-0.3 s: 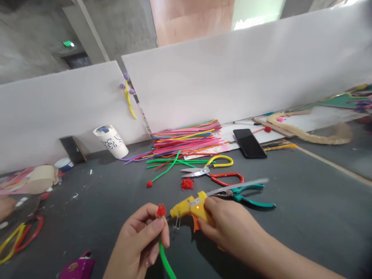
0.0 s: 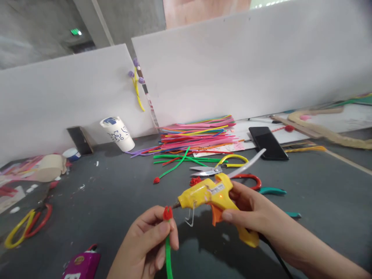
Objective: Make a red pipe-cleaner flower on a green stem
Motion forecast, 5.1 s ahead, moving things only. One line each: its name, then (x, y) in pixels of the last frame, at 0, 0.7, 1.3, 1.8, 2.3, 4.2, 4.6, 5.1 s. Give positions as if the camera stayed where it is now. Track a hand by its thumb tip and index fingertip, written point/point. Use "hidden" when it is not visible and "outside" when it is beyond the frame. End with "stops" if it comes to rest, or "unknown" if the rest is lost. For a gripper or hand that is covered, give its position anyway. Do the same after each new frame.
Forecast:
red pipe-cleaner flower on green stem: (168, 240) (167, 231) (172, 236) (172, 235) (174, 235) (177, 234) (176, 234) (175, 236)
yellow hot glue gun: (216, 198) (237, 200) (243, 209) (249, 240) (245, 238) hidden (235, 235) (211, 216)
left hand: (175, 218)/(172, 228) (175, 208)/(173, 222) (175, 216)/(176, 232) (175, 217)/(173, 215) (179, 214)/(175, 216) (180, 214)/(178, 216) (178, 213)/(175, 214) unknown
right hand: (218, 210)/(219, 199) (220, 213)/(218, 211) (221, 224)/(218, 222) (220, 247)/(228, 265) (225, 245)/(223, 253) unknown

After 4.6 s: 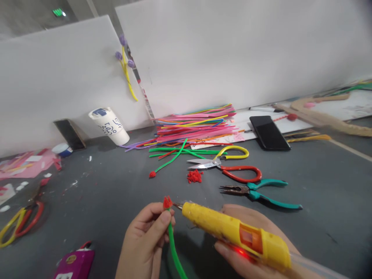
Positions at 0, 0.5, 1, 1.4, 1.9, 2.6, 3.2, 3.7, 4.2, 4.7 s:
red pipe-cleaner flower on green stem: (171, 233) (169, 237) (168, 240) (170, 241) (177, 238) (180, 241) (179, 241) (212, 237) (217, 249) (221, 251)
yellow hot glue gun: (235, 232) (209, 210) (216, 219) stops
right hand: (220, 237)/(219, 246) (204, 223)/(217, 240) (201, 178)/(201, 174) (198, 176)/(198, 174) (187, 206)/(188, 208) (190, 210)/(191, 216) (189, 213)/(192, 223) (216, 202)/(219, 215) (217, 219)/(215, 226) (221, 224)/(218, 234)

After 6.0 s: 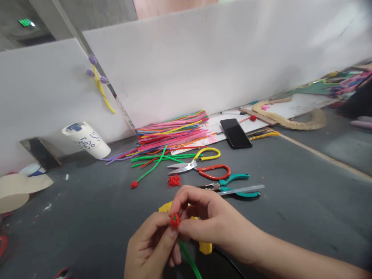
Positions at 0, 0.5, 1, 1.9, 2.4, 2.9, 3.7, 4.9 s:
red pipe-cleaner flower on green stem: (182, 246) (182, 244) (182, 244) (181, 244) (181, 243) (181, 243) (181, 242) (116, 236)
yellow hot glue gun: (192, 220) (192, 220) (192, 220) (192, 220) (192, 220) (192, 220) (192, 220) (188, 179)
right hand: (176, 232)/(175, 220) (181, 230)/(177, 220) (178, 228)/(177, 220) (179, 225)/(177, 217) (181, 225)/(174, 220) (179, 223)/(175, 217) (181, 222)/(175, 219) (189, 198)/(185, 190)

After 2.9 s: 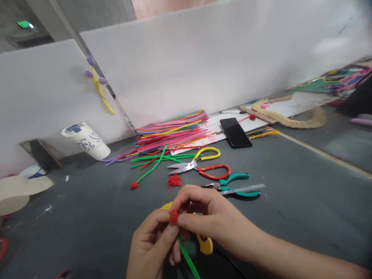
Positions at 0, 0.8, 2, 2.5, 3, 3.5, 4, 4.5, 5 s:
red pipe-cleaner flower on green stem: (181, 244) (181, 243) (116, 237) (132, 235) (137, 236) (137, 237) (137, 237) (140, 236) (144, 235)
yellow hot glue gun: (195, 222) (195, 222) (185, 181) (201, 210) (198, 216) (195, 215) (189, 217) (187, 217) (184, 217)
left hand: (180, 220)/(181, 224) (181, 220)/(180, 222) (121, 203)/(122, 205) (141, 203)/(141, 208) (147, 207)/(147, 210) (146, 207)/(147, 210) (146, 207)/(146, 210) (146, 204)/(147, 211) (147, 205)/(148, 212)
right hand: (179, 223)/(175, 218) (181, 223)/(175, 219) (189, 198)/(185, 190) (183, 226)/(188, 227) (185, 230)/(184, 239) (183, 228)/(190, 239) (183, 229)/(191, 238) (182, 228)/(192, 237) (184, 229)/(193, 240)

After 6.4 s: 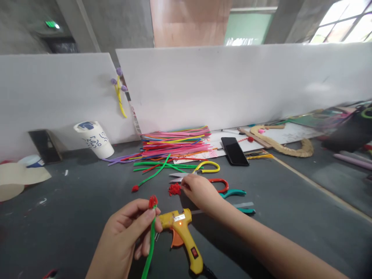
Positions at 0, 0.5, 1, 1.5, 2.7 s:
red pipe-cleaner flower on green stem: (153, 232) (156, 234) (164, 235) stops
left hand: (162, 206)/(160, 214) (165, 207)/(164, 217) (172, 210)/(170, 225) (173, 213)/(171, 227) (172, 219)/(171, 220)
right hand: (180, 190)/(182, 186) (177, 186)/(178, 183) (177, 207)/(176, 209) (176, 207)/(175, 214) (176, 222)/(171, 230)

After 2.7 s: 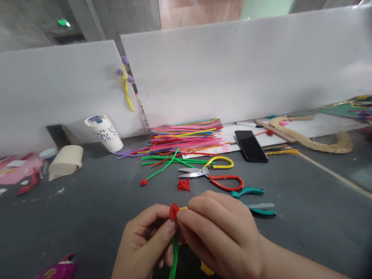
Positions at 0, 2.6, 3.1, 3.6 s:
red pipe-cleaner flower on green stem: (176, 239) (181, 243) (182, 245) (180, 243)
right hand: (187, 223)/(182, 231) (181, 239)/(178, 222) (178, 239)/(185, 227) (177, 230)/(174, 216)

